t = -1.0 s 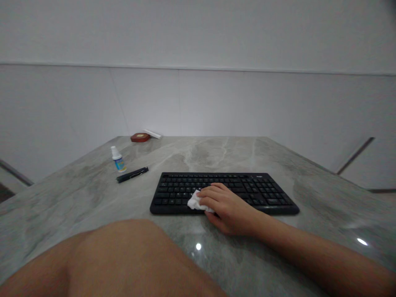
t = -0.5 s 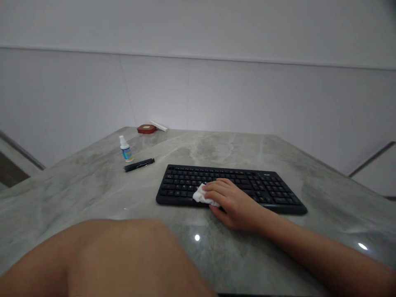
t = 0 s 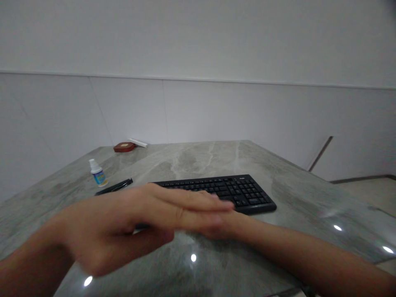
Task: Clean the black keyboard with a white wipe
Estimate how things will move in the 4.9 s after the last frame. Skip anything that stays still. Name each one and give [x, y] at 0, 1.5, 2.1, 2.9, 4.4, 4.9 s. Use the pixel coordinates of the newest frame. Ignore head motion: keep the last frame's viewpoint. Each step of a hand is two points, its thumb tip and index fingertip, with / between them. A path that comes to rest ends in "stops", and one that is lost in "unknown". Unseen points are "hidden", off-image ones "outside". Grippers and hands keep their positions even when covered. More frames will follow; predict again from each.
white wipe: hidden [201, 211] [202, 211] [219, 205] [250, 200] [262, 212]
left hand: [165, 246]/[190, 220] [167, 216]/[177, 190] [168, 216]/[177, 190] [167, 216]/[176, 191] [164, 214]/[173, 192] [163, 214]/[173, 191]
right hand: [189, 225]/[185, 217] [206, 215]/[199, 214] [208, 215]/[201, 214] [226, 211]/[219, 207] [252, 200]/[247, 197] [249, 200]/[245, 198]

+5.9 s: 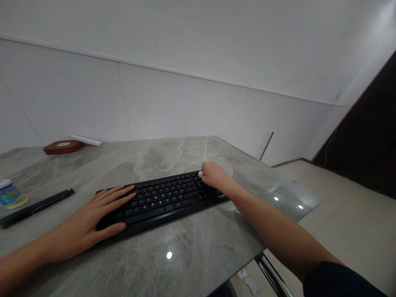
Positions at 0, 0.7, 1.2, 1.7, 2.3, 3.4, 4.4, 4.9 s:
white wipe: [201, 175] [181, 182] [161, 190] [118, 211] [66, 236] [120, 194] [238, 170] [224, 168]
left hand: [122, 225]/[136, 195] [124, 224]/[136, 194] [125, 224]/[136, 194] [99, 186]/[115, 181] [89, 185]/[106, 187] [93, 184]/[110, 180] [115, 203]/[122, 191] [108, 196]/[98, 208]
right hand: [206, 175]/[203, 173] [189, 179]/[189, 179] [182, 187]/[179, 186] [155, 186]/[152, 183] [111, 228]/[103, 221] [93, 210]/[95, 200] [242, 162]/[240, 160] [210, 164]/[217, 173]

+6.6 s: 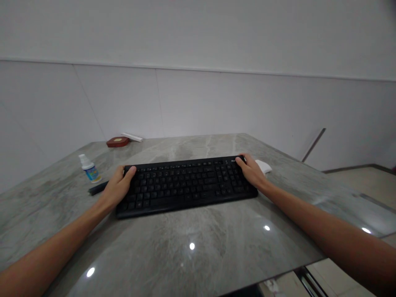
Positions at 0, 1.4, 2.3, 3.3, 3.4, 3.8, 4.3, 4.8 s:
black keyboard: [187, 184] [190, 196] stops
black pen-shaped cleaning tool: [101, 187] [101, 187] [154, 176] [149, 163] [155, 172] [161, 180] [161, 177] [161, 182]
left hand: [136, 167]/[134, 170] [137, 179]/[136, 178] [146, 176]/[151, 173] [143, 175]/[148, 175] [141, 175]/[147, 175] [141, 177]/[142, 175] [141, 182]/[145, 183] [139, 183]/[143, 185]
right hand: [237, 158]/[235, 158] [228, 170]/[228, 170] [162, 175]/[164, 174] [148, 174]/[152, 177] [151, 178]/[152, 179] [154, 182]/[149, 183] [150, 180]/[145, 178] [152, 185]/[146, 185]

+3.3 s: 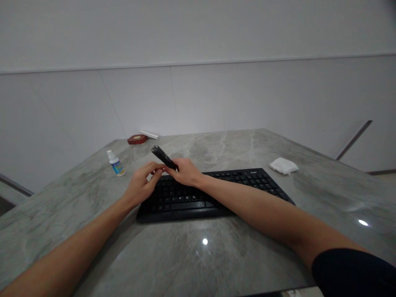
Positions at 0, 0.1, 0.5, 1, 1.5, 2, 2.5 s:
black pen-shaped cleaning tool: [166, 159] [171, 168] [177, 176] [177, 173] [177, 178] [176, 180] [175, 182]
left hand: [161, 171]/[166, 171] [159, 170]/[165, 171] [159, 172]/[160, 170] [160, 177]/[163, 178] [157, 177]/[161, 180] stops
right hand: [166, 170]/[169, 172] [168, 173]/[169, 175] [171, 177]/[167, 178] [168, 175]/[163, 174] [169, 180]/[164, 180] [169, 183]/[163, 182] [169, 185]/[163, 183]

